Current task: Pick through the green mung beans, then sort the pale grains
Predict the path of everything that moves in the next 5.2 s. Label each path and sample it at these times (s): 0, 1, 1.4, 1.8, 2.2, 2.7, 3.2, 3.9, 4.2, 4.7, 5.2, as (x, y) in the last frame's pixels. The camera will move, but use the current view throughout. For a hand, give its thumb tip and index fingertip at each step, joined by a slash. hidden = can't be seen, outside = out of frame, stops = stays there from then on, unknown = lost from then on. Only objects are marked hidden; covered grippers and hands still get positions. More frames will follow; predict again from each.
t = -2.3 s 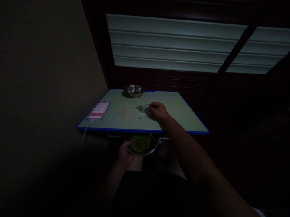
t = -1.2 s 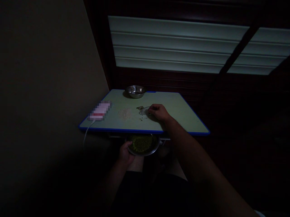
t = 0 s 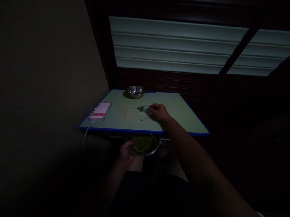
clear plastic scraper: (145, 108) (147, 109) (146, 110) (147, 110) (147, 110) (146, 109) (146, 111) (145, 112) (144, 113) (142, 116) (140, 120)
right hand: (149, 109)/(148, 110) (150, 109)/(150, 110) (149, 110)/(150, 111) (149, 109)/(149, 111) (150, 109)/(149, 111) (150, 109)/(149, 110) (150, 111)/(149, 110) (149, 112)/(148, 108) (148, 114)/(147, 109) (147, 117)/(146, 113) (145, 121)/(144, 116)

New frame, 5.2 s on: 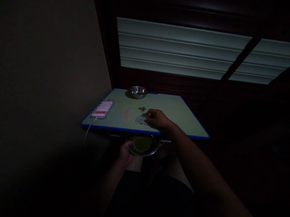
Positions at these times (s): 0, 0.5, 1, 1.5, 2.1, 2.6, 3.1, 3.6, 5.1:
clear plastic scraper: (141, 120) (140, 123) (140, 125) (140, 125) (142, 122) (151, 105) (151, 107) (151, 109) (150, 109)
right hand: (146, 121)/(145, 117) (145, 124)/(143, 119) (145, 127)/(143, 121) (145, 127)/(144, 121) (147, 123)/(147, 119) (155, 108)/(155, 106) (155, 109)/(154, 107) (155, 110)/(154, 110) (154, 111)/(152, 110)

